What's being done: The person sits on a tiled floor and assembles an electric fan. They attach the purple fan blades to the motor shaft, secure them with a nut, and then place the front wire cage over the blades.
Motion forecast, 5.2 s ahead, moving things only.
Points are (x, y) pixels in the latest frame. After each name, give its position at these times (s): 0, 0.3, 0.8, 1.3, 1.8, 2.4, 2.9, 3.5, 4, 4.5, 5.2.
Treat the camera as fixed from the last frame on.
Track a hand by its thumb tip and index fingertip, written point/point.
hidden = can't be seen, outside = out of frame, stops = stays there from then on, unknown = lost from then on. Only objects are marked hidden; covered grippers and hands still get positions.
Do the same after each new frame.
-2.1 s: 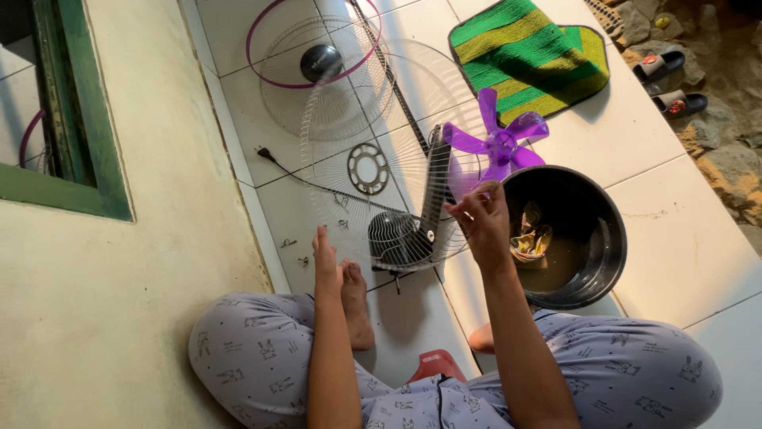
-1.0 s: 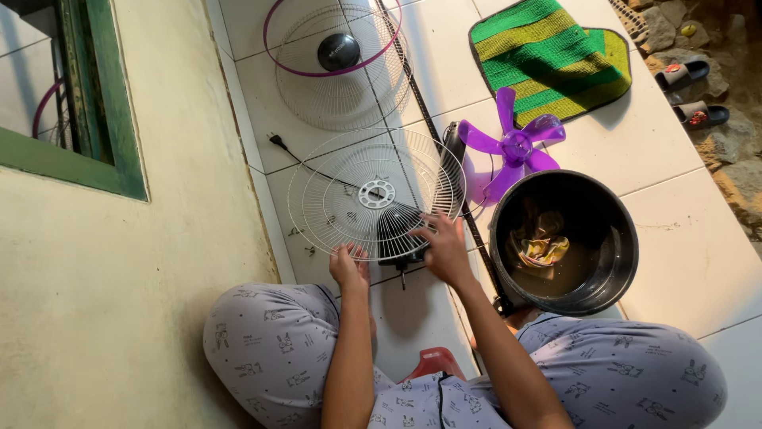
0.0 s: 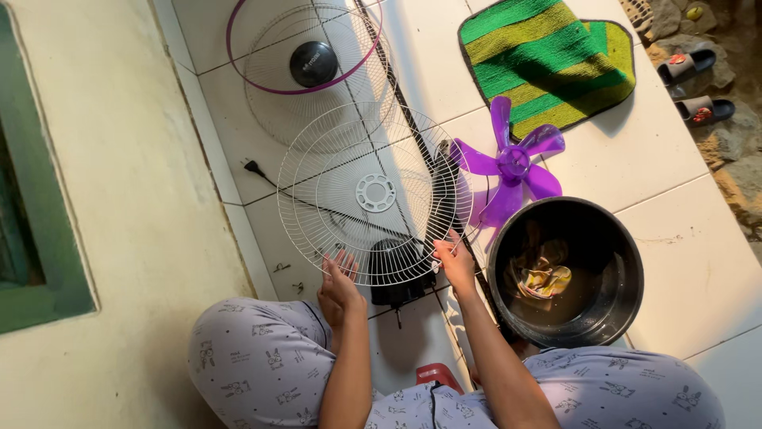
white wire rear fan grille: (375, 192) (375, 191) (374, 181) (373, 182) (360, 168) (354, 160) stops
purple fan blades: (512, 163) (512, 163) (512, 163) (512, 163) (512, 163) (509, 174) (501, 132) (482, 144) (477, 154) (469, 160) (457, 209)
black round blade cap: hidden hidden hidden hidden hidden hidden (513, 212) (519, 207) (517, 220) (503, 223) (483, 228)
left hand: (329, 261)/(328, 252) (327, 253)/(327, 254) (352, 246)/(314, 246) (387, 243)/(373, 229) (440, 231)/(437, 222) (485, 224)/(476, 217) (465, 188)/(467, 183) (454, 195)/(455, 188) (452, 200)/(453, 194) (443, 204)/(443, 197) (423, 242)/(426, 237)
right hand: (438, 242)/(450, 228) (433, 242)/(451, 224) (427, 233)/(447, 220) (427, 231)/(446, 220) (446, 228)/(457, 211) (519, 202)/(517, 194) (528, 210)/(518, 204) (529, 217)/(520, 205) (527, 227)/(517, 222) (503, 242)/(502, 243) (479, 236)/(480, 217)

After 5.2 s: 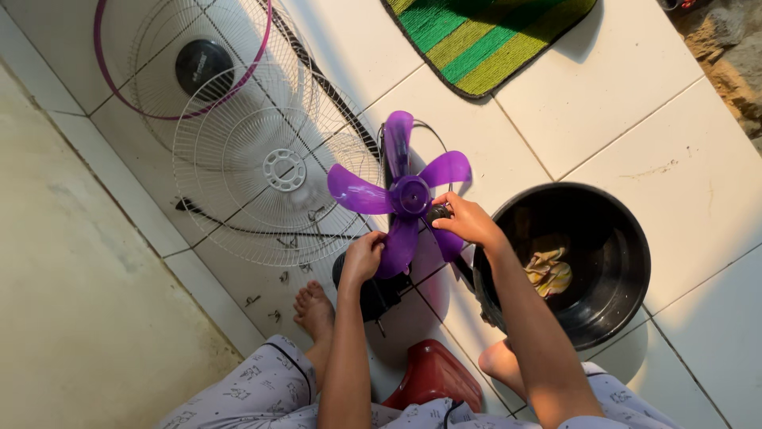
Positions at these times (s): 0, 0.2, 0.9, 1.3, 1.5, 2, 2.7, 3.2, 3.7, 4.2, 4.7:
purple fan blades: (410, 197) (417, 217) (430, 224) (416, 218) stops
black round blade cap: (439, 214) (423, 247) (413, 255) (409, 245) stops
left hand: (381, 244)/(384, 236) (386, 260)/(389, 254) (393, 280)/(389, 266) (410, 288)/(407, 284) (435, 297)/(432, 290) (457, 329)/(458, 312) (417, 294)/(420, 289) (320, 286)/(319, 278) (335, 288)/(321, 284) (332, 279)/(317, 273) (323, 272)/(310, 267)
right hand: (436, 227)/(434, 204) (424, 256)/(422, 232) (412, 262)/(424, 242) (413, 273)/(432, 246) (436, 294)/(445, 275) (462, 329)/(469, 313) (442, 298)/(445, 290) (332, 286)/(325, 277) (318, 258)/(312, 251) (312, 258)/(304, 252) (308, 251)/(302, 243)

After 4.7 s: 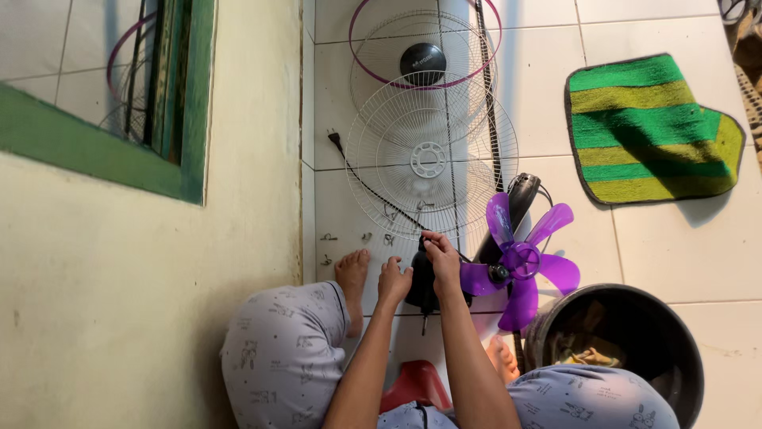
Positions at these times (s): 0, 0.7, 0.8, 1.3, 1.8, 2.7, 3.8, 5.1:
white wire rear fan grille: (427, 160) (427, 160) (427, 160) (415, 183) (384, 155) (433, 178) (450, 189) (450, 211)
black fan motor with stand: (425, 282) (425, 282) (425, 282) (425, 282) (425, 282) (425, 282) (427, 240) (430, 228)
black notched locking ring: hidden hidden hidden hidden (414, 222) (468, 284) (477, 284) (496, 288)
left hand: (410, 267)/(398, 257) (387, 251)/(368, 250) (383, 248)/(366, 252) (354, 227)/(368, 229) (349, 224)/(357, 224) (385, 266)/(390, 255) (402, 258)/(403, 255) (357, 262)/(359, 257)
right hand: (426, 242)/(424, 234) (419, 244)/(415, 234) (419, 248)/(413, 238) (406, 253)/(409, 234) (412, 241)/(400, 232) (468, 274)/(469, 264) (486, 282)/(481, 267) (511, 292)/(503, 275)

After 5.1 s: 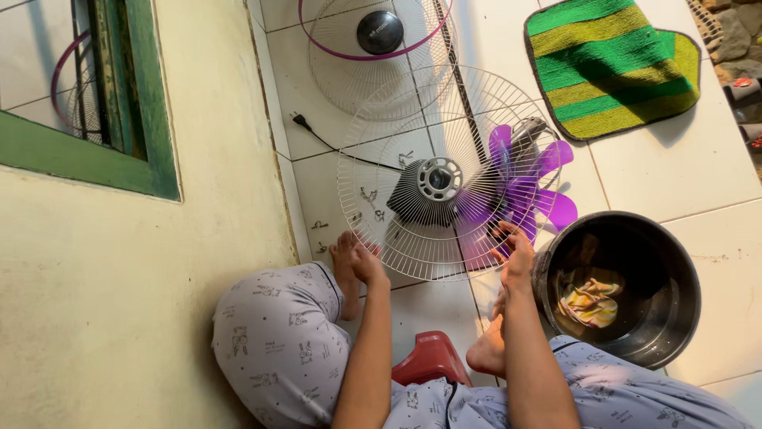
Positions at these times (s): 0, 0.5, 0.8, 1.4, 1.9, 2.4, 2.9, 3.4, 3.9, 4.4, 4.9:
white wire rear fan grille: (439, 179) (454, 170) (458, 164) (438, 154) (433, 154) (399, 162) (383, 183) (384, 195) (387, 199) (388, 196) (389, 204)
black fan motor with stand: (424, 197) (422, 196) (415, 200) (376, 217) (377, 228) (379, 210) (391, 206) (391, 207) (397, 211) stops
black notched locking ring: (500, 235) (503, 234) (501, 233) (483, 228) (476, 227) (462, 220) (455, 222) (456, 231) (460, 231) (462, 232) (450, 213)
left hand: (359, 244)/(361, 239) (404, 226)/(403, 223) (394, 225)/(389, 230) (366, 223)/(359, 232) (370, 224)/(361, 232) (366, 219)/(366, 224) (371, 207)/(377, 207) (367, 223)/(372, 220) (411, 271)/(410, 270) (396, 208)/(397, 206) (396, 210)/(389, 201)
right hand: (515, 237)/(504, 224) (518, 236)/(506, 224) (517, 236)/(507, 224) (501, 230)/(488, 216) (493, 227)/(482, 214) (480, 218)/(465, 207) (472, 220)/(454, 213) (469, 231)/(453, 224) (475, 232)/(459, 225) (475, 232)/(461, 226) (498, 209)/(481, 218)

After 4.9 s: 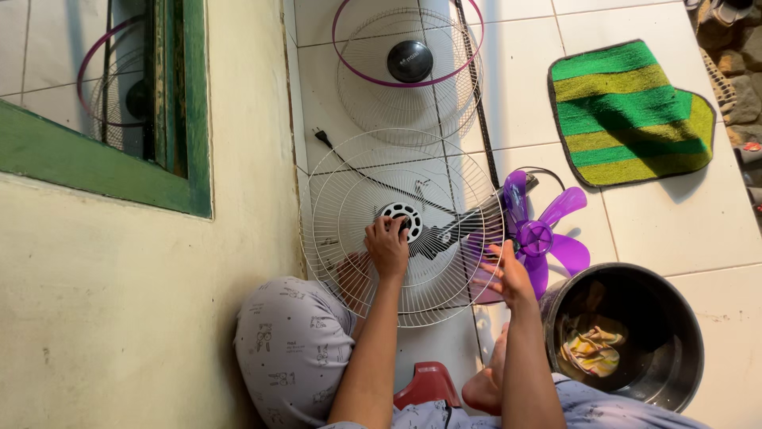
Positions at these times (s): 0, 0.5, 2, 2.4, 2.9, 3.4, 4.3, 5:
black notched locking ring: (458, 240) (449, 217) (408, 226) (407, 220) (408, 224) (409, 227) (404, 231) (402, 230)
left hand: (406, 230)/(400, 220) (411, 231)/(402, 216) (386, 230)/(383, 212) (389, 230)/(386, 210) (404, 224)/(399, 217) (403, 227)/(398, 219) (397, 234)/(393, 223) (390, 234)/(388, 217)
right hand: (506, 243)/(487, 249) (460, 224)/(466, 210) (411, 236)/(410, 211) (407, 234)/(403, 208) (410, 231)/(407, 208) (418, 225)/(418, 219) (407, 243)/(410, 219) (398, 243)/(417, 216)

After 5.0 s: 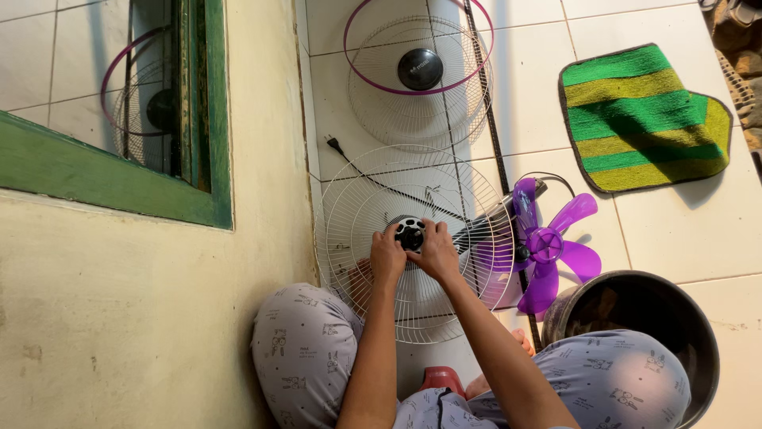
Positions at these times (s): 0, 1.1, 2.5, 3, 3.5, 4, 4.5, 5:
purple fan blades: (544, 245) (544, 245) (556, 250) (569, 251) (575, 237) (585, 205) (530, 207) (442, 216)
black round blade cap: (522, 254) (522, 254) hidden hidden (540, 262) (495, 263) (452, 257) (373, 257)
left hand: (398, 242)/(396, 225) (420, 246)/(414, 241) (538, 255)/(536, 253) (537, 259)/(538, 255) (534, 271)/(531, 254) (493, 269)/(485, 258) (468, 257)/(448, 250) (375, 257)/(362, 244)
right hand: (406, 251)/(424, 225) (431, 258)/(438, 233) (537, 254)/(572, 234) (549, 252)/(586, 236) (555, 243)/(590, 224) (564, 213)/(575, 181) (512, 217)/(529, 184) (429, 213)/(443, 188)

